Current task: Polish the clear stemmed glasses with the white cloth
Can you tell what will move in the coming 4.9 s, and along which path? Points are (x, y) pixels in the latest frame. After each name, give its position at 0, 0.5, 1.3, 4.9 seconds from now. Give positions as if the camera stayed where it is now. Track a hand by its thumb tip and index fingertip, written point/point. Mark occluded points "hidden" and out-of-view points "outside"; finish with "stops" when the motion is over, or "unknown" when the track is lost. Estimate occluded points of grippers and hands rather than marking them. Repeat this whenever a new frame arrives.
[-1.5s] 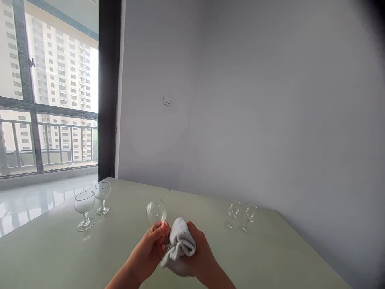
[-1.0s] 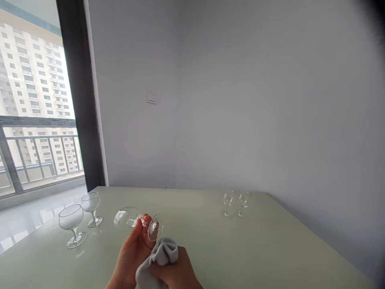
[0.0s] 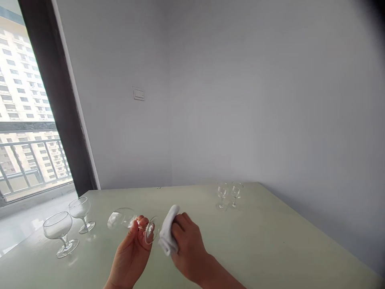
white cloth: (168, 230) (173, 238) (151, 272) (181, 236)
clear stemmed glass: (130, 222) (137, 223) (137, 219) (246, 198)
clear stemmed glass: (61, 233) (61, 233) (61, 233) (144, 222)
left hand: (143, 224)/(140, 221) (151, 225)/(150, 227) (150, 220)/(145, 229) (144, 228)/(146, 218)
right hand: (172, 244)/(166, 241) (167, 247)/(164, 240) (162, 276)/(157, 256) (186, 232)/(183, 237)

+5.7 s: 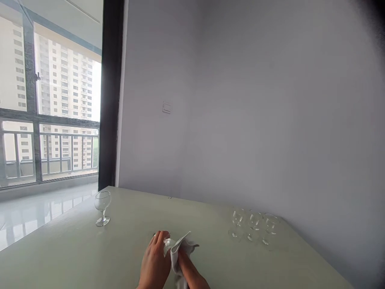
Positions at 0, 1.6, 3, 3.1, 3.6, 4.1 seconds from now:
white cloth: (182, 255) (183, 266) (193, 269) (195, 265) (198, 265) (200, 265)
clear stemmed glass: (168, 244) (173, 252) (183, 260) (184, 256) (187, 256) (188, 256)
left hand: (165, 247)/(170, 240) (170, 265)/(178, 259) (183, 273)/(179, 264) (182, 265)/(182, 256) (182, 262)/(183, 262) (180, 260)/(179, 262)
right hand: (181, 287)/(175, 249) outside/(172, 272) (196, 287)/(193, 259) (195, 274)/(190, 260) (201, 274)/(197, 257) (200, 276)/(195, 260)

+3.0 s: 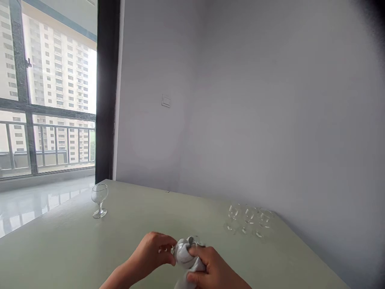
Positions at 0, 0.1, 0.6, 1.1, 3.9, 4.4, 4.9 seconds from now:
white cloth: (188, 260) (190, 256) (193, 256) (195, 256) (189, 243) (199, 243) (183, 258)
clear stemmed glass: (179, 251) (180, 247) (183, 248) (183, 248) (192, 248) (187, 243) (184, 237)
left hand: (178, 263)/(175, 255) (178, 256)/(178, 247) (178, 253)/(179, 253) (176, 252)/(175, 253) (184, 253)/(195, 275) (181, 242)/(188, 260) (172, 239)/(188, 246)
right hand: (191, 276)/(188, 251) (190, 264)/(186, 251) (196, 265)/(193, 249) (196, 266)/(190, 251) (203, 228)/(194, 257) (204, 240)/(198, 232) (183, 268)/(176, 270)

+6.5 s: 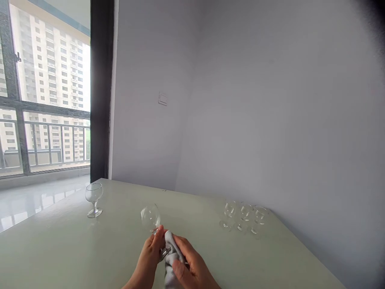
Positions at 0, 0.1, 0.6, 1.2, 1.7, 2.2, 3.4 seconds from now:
white cloth: (172, 258) (166, 264) (172, 271) (184, 264) (175, 269) hidden (184, 273)
clear stemmed glass: (154, 226) (155, 225) (155, 231) (147, 232) (146, 241) (161, 262) (156, 235)
left hand: (164, 226)/(170, 238) (164, 227)/(171, 237) (172, 233)/(175, 240) (169, 232)/(172, 244) (172, 239)/(174, 250) (173, 246)/(173, 250) (175, 242)/(171, 258)
right hand: (176, 261)/(170, 235) (174, 269)/(167, 239) (180, 276)/(171, 263) (189, 243)/(185, 247) (182, 247)/(173, 247) unknown

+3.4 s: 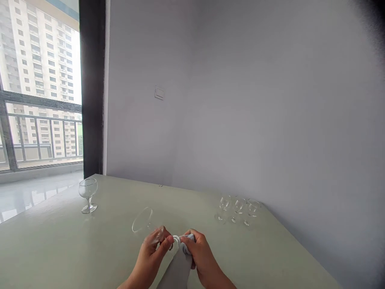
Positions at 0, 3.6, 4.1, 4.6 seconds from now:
white cloth: (180, 264) hidden hidden (171, 263)
clear stemmed glass: (88, 195) hidden (97, 199) (139, 212)

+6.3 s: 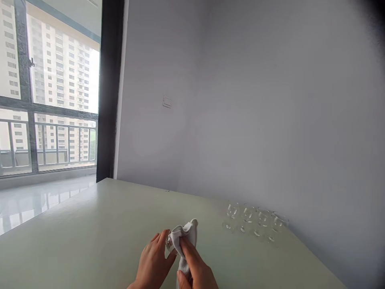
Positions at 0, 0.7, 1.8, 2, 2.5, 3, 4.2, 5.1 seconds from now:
white cloth: (184, 245) (185, 257) (193, 261) (191, 264) (188, 269) (192, 263) (191, 261) (194, 258)
clear stemmed glass: (171, 242) (177, 250) (181, 252) (181, 257) (179, 263) (181, 253) (182, 250) (186, 247)
left hand: (170, 250)/(172, 241) (177, 253)/(181, 237) (175, 256)/(169, 270) (179, 258)/(175, 266) (180, 264)/(177, 267) (177, 258)/(176, 259) (179, 257)/(178, 256) (178, 256)/(180, 248)
right hand: (183, 276)/(178, 238) (183, 267)/(180, 262) (194, 280)/(190, 261) (194, 277)/(191, 269) (190, 278)/(188, 266) (192, 272)/(189, 259) (192, 265)/(188, 255) (193, 256)/(190, 250)

